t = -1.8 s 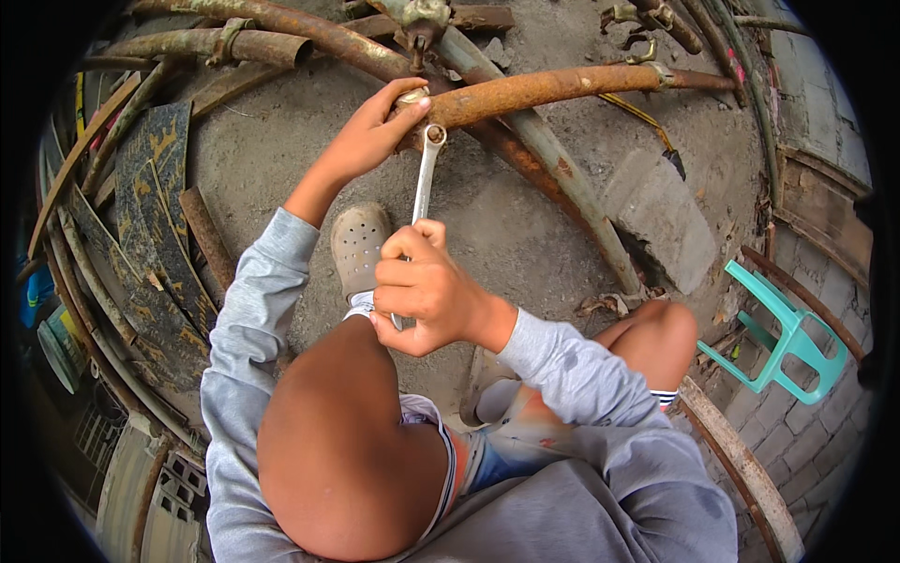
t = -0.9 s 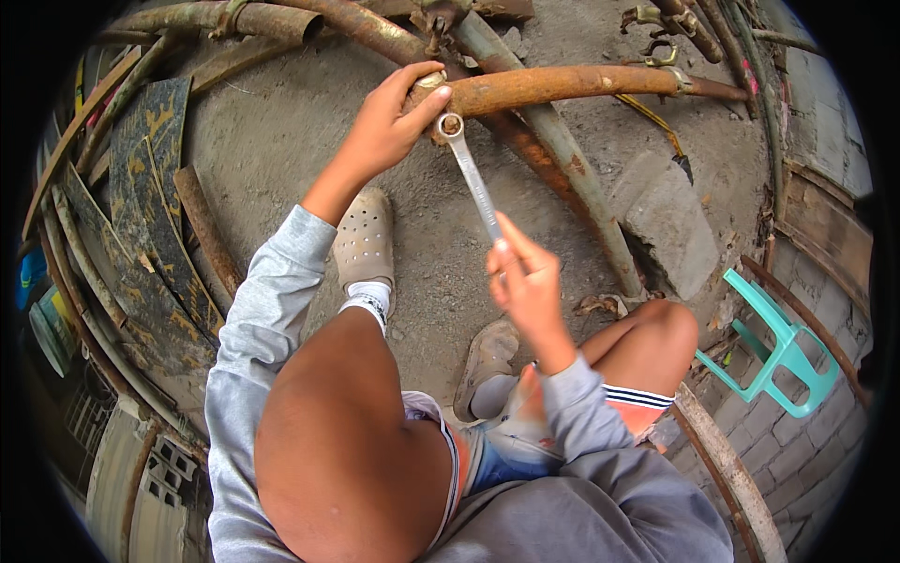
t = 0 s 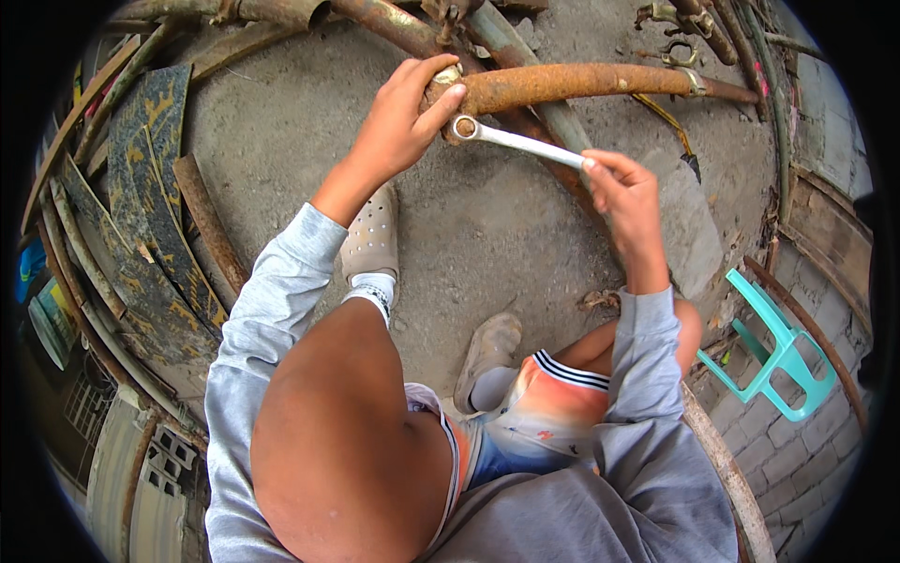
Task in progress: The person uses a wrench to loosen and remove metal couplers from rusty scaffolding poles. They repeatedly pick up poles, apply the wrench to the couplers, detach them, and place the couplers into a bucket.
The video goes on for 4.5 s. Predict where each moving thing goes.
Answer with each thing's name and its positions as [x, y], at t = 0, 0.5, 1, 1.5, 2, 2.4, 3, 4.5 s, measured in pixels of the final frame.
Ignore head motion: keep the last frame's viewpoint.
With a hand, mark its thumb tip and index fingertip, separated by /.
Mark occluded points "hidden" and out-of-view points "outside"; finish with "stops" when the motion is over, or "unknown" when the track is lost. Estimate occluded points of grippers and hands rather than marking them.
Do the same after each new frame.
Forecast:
silver combination wrench: [541, 149] [528, 75] [484, 55] [496, 84] [452, 134] [410, 186] [554, 141] [486, 251]
short rusty scaffolding pole: [598, 79] [571, 81] [616, 75] [623, 91] [611, 86] [611, 88] [600, 91] [647, 118]
rusty metal scaffolding coupler: [447, 93] [453, 98] [443, 96] [455, 119] [439, 88] [448, 94] [455, 123] [472, 139]
left hand: [455, 87]/[450, 59] [449, 82]/[451, 63] [404, 61]/[422, 33] [431, 90]/[451, 77] [412, 86]/[441, 75] [411, 84]/[456, 87] [450, 103]/[448, 95] [460, 88]/[477, 101]
right hand: [583, 163]/[582, 148] outside outside outside [254, 107]/[273, 96] [303, 269]/[331, 261] [611, 139]/[617, 126] [464, 333]/[466, 313]

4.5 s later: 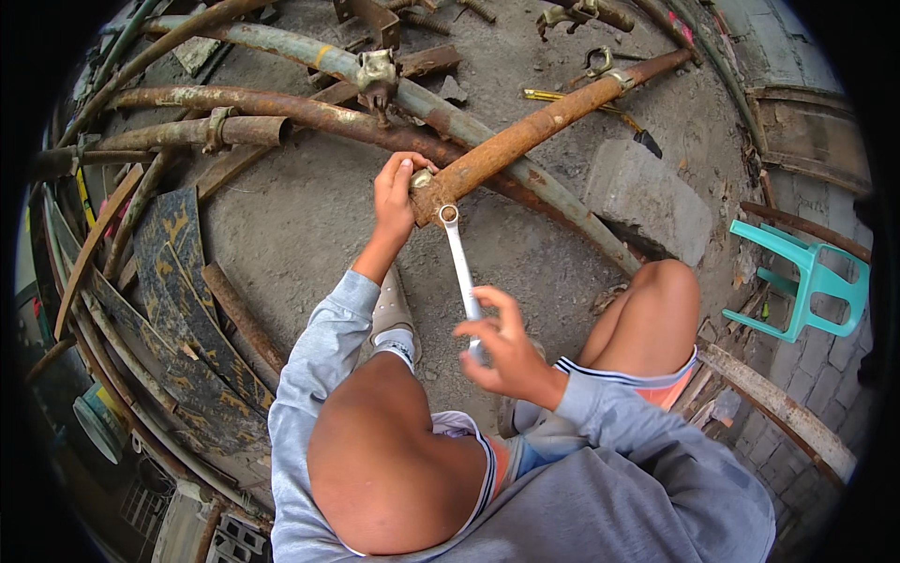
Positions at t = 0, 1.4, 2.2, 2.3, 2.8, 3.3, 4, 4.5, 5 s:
silver combination wrench: [464, 279] [491, 209] outside [510, 233] [536, 267] [581, 114] [535, 205] [461, 198] [415, 296]
short rusty scaffolding pole: [555, 117] [539, 118] [523, 125] [544, 121] [547, 118] [554, 101] stops
rusty metal scaffolding coupler: [430, 194] [434, 188] [442, 199] [454, 195] [451, 198] [394, 196] [349, 207] [322, 249] [299, 301]
left hand: [406, 158]/[425, 162] [404, 150]/[433, 158] [412, 146]/[435, 163] [420, 142]/[442, 162] [414, 144]/[439, 162] [361, 158]/[370, 147] [309, 250]/[315, 220] [308, 285]/[305, 269] [288, 348]/[284, 330]
right hand: [466, 353]/[462, 334] [516, 199]/[538, 202] [549, 67]/[549, 96] [565, 226]/[584, 219] [563, 244]/[578, 230] [583, 142]/[598, 176] [551, 226]/[578, 231] [494, 218]/[512, 226] [443, 323]/[474, 345]

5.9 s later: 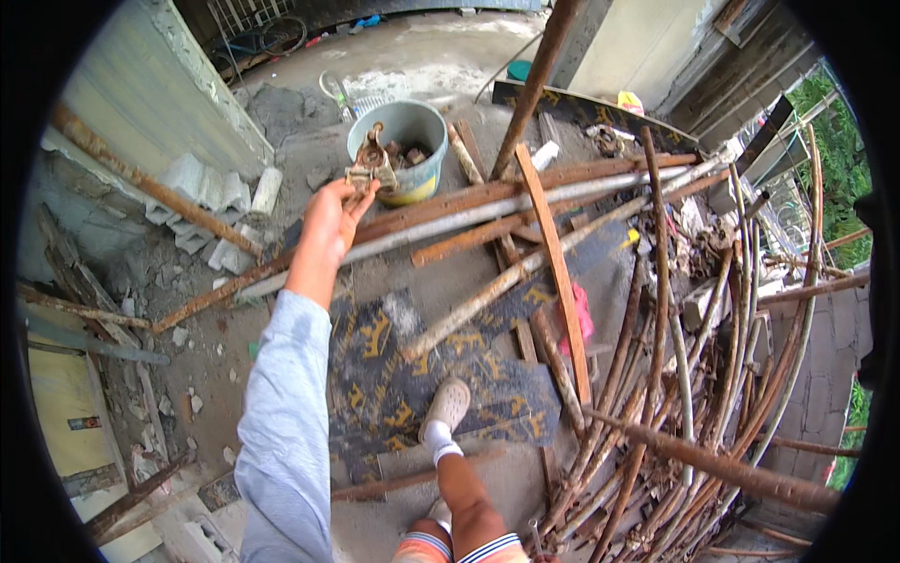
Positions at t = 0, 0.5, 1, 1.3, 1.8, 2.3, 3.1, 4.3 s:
silver combination wrench: [515, 498] [530, 442] [405, 363] [419, 375] [472, 453] [512, 539] outside outside
rusty metal scaffolding coupler: [371, 162] [400, 126] hidden hidden hidden hidden hidden hidden
left hand: [349, 185]/[362, 177] [377, 292]/[376, 312] [400, 352]/[405, 355] [430, 350]/[436, 355] [479, 434]/[477, 435] [541, 527]/[541, 525] [555, 559]/[554, 554] [555, 520]/[554, 512]
right hand: [534, 553]/[534, 557] [528, 462]/[523, 476] [403, 391]/[392, 389] [408, 388]/[400, 386] [459, 463]/[447, 461] [498, 545]/[488, 542] outside outside

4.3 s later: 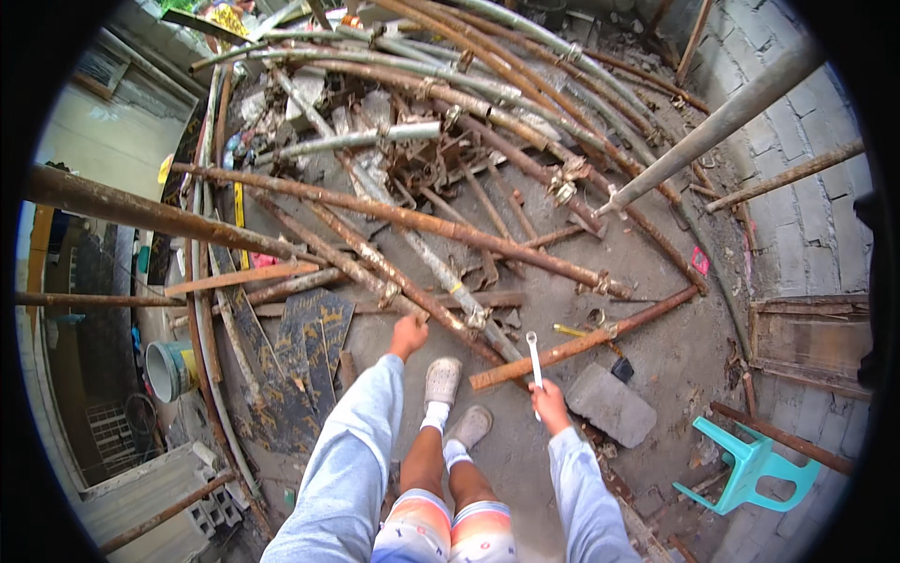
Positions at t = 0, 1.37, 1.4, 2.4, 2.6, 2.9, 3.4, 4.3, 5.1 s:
silver combination wrench: [536, 369] [681, 308] [683, 310] [636, 336] [627, 335] [590, 347] [576, 350] [583, 378] [589, 341]
short rusty scaffolding pole: [586, 342] [586, 342] [586, 342] [596, 337] [582, 333] [544, 325] [546, 328] [553, 352] [551, 339]
left hand: [424, 325]/[418, 322] [638, 280]/[649, 252] [635, 281]/[645, 251] [577, 351]/[573, 336] [564, 344]/[557, 341] [523, 335]/[521, 318] [528, 338]/[526, 326] [532, 361]/[535, 347] [534, 346]/[531, 334]
right hand: [532, 385]/[529, 388] [677, 314]/[673, 310] [676, 318]/[671, 313] [634, 350]/[631, 355] [630, 349]/[629, 353] [596, 358]/[594, 343] [583, 368]/[579, 355] [585, 388]/[593, 386] [603, 348]/[609, 345]

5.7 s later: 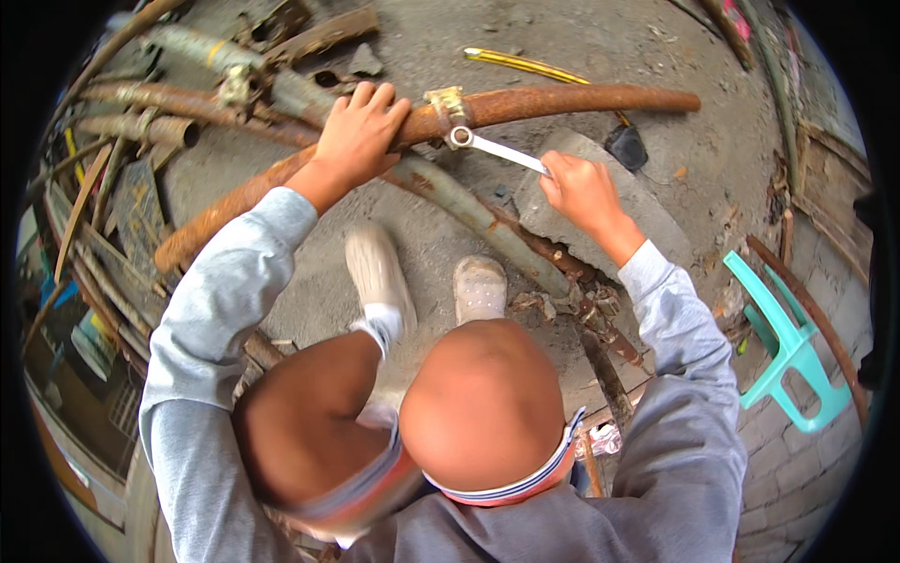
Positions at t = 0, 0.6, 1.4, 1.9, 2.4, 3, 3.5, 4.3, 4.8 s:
silver combination wrench: [512, 155] [513, 144] [509, 169] [526, 185] [527, 176] [552, 158] [556, 159] [566, 130] [553, 147]
short rusty scaffolding pole: [418, 124] [403, 116] [396, 149] [330, 178] [434, 171] [627, 72] [619, 77] [507, 96] [498, 102]
left hand: [393, 153]/[398, 104] [316, 163]/[321, 133] [307, 210]/[311, 165] [580, 149]/[546, 103] [585, 128]/[552, 114] [595, 109]/[582, 93] [597, 115]/[582, 99] [592, 83]/[577, 77] [580, 97]/[559, 81]
right hand: [544, 173]/[552, 166] [537, 152]/[551, 164] [542, 173]/[550, 189] [548, 181]/[557, 196] [557, 172]/[565, 190] [582, 150]/[591, 167] [613, 141]/[614, 159] [656, 79]/[657, 117] [634, 110]/[631, 136]

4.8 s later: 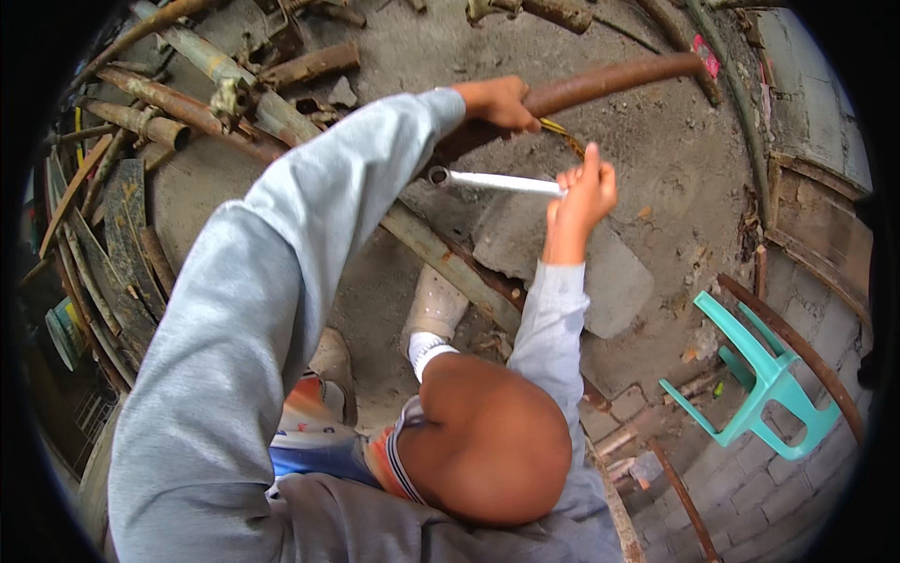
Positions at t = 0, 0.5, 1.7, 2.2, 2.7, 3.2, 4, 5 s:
silver combination wrench: [512, 183] [497, 213] [557, 141] [484, 198] [477, 188] [476, 189] [475, 188] [441, 228]
short rusty scaffolding pole: [464, 141] [413, 177] [430, 155] [443, 150] [445, 144] [448, 139] [446, 138] [404, 143]
left hand: [542, 136]/[525, 122] [384, 216]/[374, 167] [421, 184]/[405, 159] [432, 180]/[418, 152] [428, 173]/[423, 149] [428, 170]/[420, 143] [428, 171]/[423, 145] [396, 177]/[396, 139]
right hand: [592, 145]/[589, 171] [529, 207]/[532, 230] [570, 175]/[592, 178] [484, 257]/[495, 203] [469, 238]/[482, 191] [470, 239]/[480, 196] [464, 244]/[476, 200] [483, 282]/[453, 306]

